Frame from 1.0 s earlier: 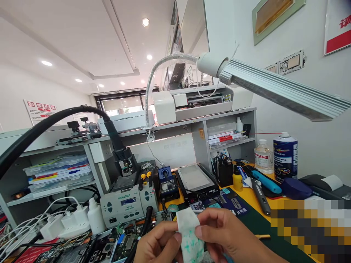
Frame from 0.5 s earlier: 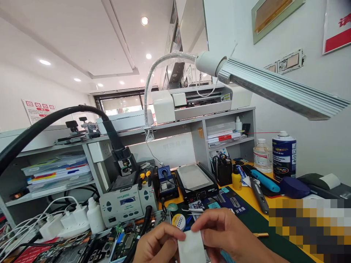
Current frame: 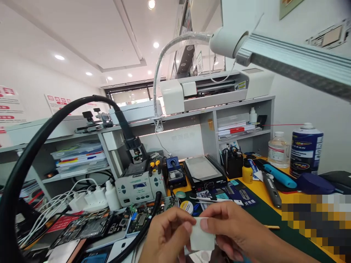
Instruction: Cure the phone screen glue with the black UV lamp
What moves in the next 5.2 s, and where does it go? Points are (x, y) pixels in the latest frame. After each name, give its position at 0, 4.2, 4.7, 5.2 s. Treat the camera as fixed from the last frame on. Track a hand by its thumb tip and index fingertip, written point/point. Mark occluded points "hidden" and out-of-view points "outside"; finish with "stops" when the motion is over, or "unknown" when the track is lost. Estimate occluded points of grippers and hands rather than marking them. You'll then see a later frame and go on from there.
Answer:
small white wipe with green stains: (202, 235) (155, 234) stops

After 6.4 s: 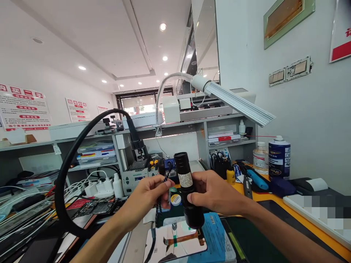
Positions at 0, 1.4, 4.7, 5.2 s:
black UV flashlight with braided lanyard: (188, 190) (199, 194) (204, 192) (209, 192)
left hand: (174, 181)/(173, 190) (183, 195)/(182, 208) unknown
right hand: (188, 199)/(185, 197) (198, 201)/(196, 194) (198, 189)/(198, 194) (202, 184)/(205, 192)

